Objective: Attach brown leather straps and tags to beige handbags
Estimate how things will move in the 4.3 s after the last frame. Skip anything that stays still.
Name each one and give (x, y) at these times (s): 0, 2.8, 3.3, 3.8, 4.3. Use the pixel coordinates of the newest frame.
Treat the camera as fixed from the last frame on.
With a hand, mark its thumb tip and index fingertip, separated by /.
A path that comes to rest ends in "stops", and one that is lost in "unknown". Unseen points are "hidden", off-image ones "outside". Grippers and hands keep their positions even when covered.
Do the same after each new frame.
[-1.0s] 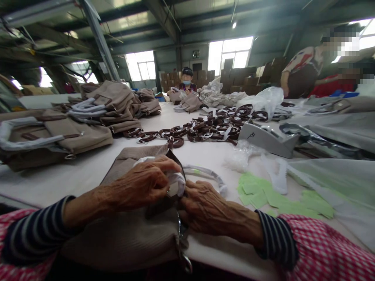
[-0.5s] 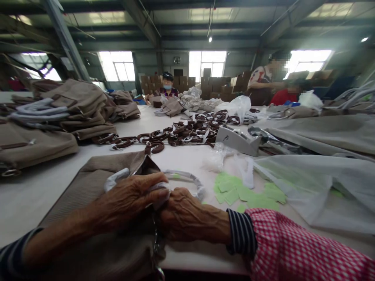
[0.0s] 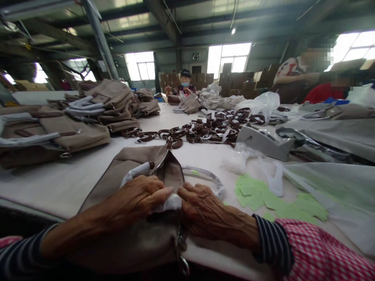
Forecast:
beige handbag with wrapped handles: (134, 215) hidden (137, 196) stops
thin clear plastic tag fastener: hidden (252, 178) (248, 176) (248, 177) (250, 169)
right hand: (181, 217)/(184, 214) (249, 177)/(254, 186) (246, 176)/(256, 184) (246, 178)/(257, 184) (246, 171)/(257, 178)

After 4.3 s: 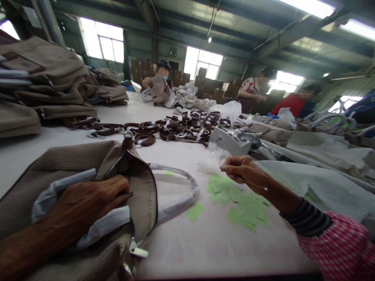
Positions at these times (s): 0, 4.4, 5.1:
thin clear plastic tag fastener: (221, 167) (189, 153) (194, 154)
right hand: (219, 169)/(227, 176) (188, 155)/(189, 155) (193, 156)/(195, 158)

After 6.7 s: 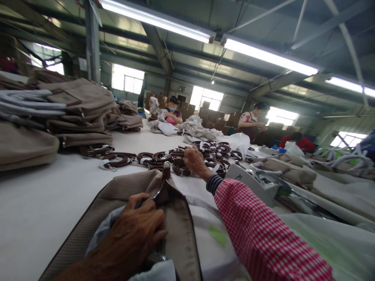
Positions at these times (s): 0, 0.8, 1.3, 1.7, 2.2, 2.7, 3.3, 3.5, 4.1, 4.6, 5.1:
beige handbag with wrapped handles: (130, 237) (108, 254) (108, 261) (108, 259) (110, 261) (110, 264) (113, 263) (115, 265) (116, 266) (116, 266) (116, 263)
coiled brown leather strap: (185, 164) (212, 193) (213, 195) (213, 195) (211, 193) (216, 194) (215, 224) stops
thin clear plastic tag fastener: hidden (223, 204) (229, 218) (225, 216) hidden hidden hidden hidden hidden hidden hidden
left hand: (158, 223)/(157, 231) (147, 217)/(140, 224) (149, 221)/(140, 225) (145, 224)/(138, 225) (150, 221)/(142, 228) (148, 215)/(138, 222) (150, 215)/(138, 226) (151, 214)/(138, 226) (152, 215)/(141, 226) (152, 216)/(141, 226) (145, 228)/(152, 229)
right hand: (187, 158)/(185, 160) (220, 206)/(223, 209) (226, 217)/(232, 224) (222, 216)/(225, 221) (211, 208)/(205, 202) (219, 189)/(219, 192) (177, 234)/(176, 247) (171, 233)/(170, 247) (170, 235)/(172, 250) (169, 232)/(170, 247) (165, 233)/(168, 241)

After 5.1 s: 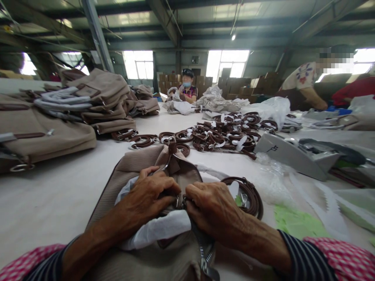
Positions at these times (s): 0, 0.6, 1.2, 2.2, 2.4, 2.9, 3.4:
beige handbag with wrapped handles: (152, 220) (148, 229) (150, 235) (148, 238) (148, 238) (149, 236) (149, 235)
coiled brown leather strap: (241, 198) (220, 202) (246, 205) (244, 209) (245, 207) stops
thin clear plastic tag fastener: hidden hidden (181, 184) (174, 175) (172, 173) (175, 178) (179, 184)
left hand: (171, 195)/(178, 197) (176, 178)/(174, 183) (180, 184)/(178, 187) (182, 198)/(179, 202) (182, 199)/(179, 204) (182, 196)/(179, 201) (180, 179)/(178, 185)
right hand: (190, 201)/(193, 208) (211, 194)/(212, 199) (184, 173)/(189, 179) (168, 172)/(176, 170) (167, 168)/(177, 167) (171, 170)/(177, 176) (177, 177)/(182, 189)

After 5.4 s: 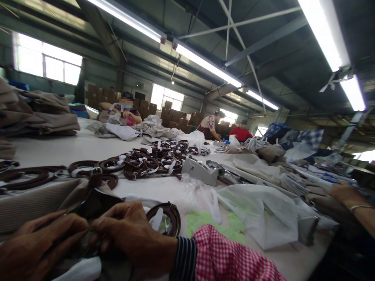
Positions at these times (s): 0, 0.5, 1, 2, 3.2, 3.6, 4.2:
beige handbag with wrapped handles: hidden hidden (39, 262) outside outside outside outside
right hand: (87, 227)/(92, 237) (87, 226)/(92, 236) (84, 227)/(91, 240) (164, 256)/(160, 238) (114, 249)/(113, 244) unknown

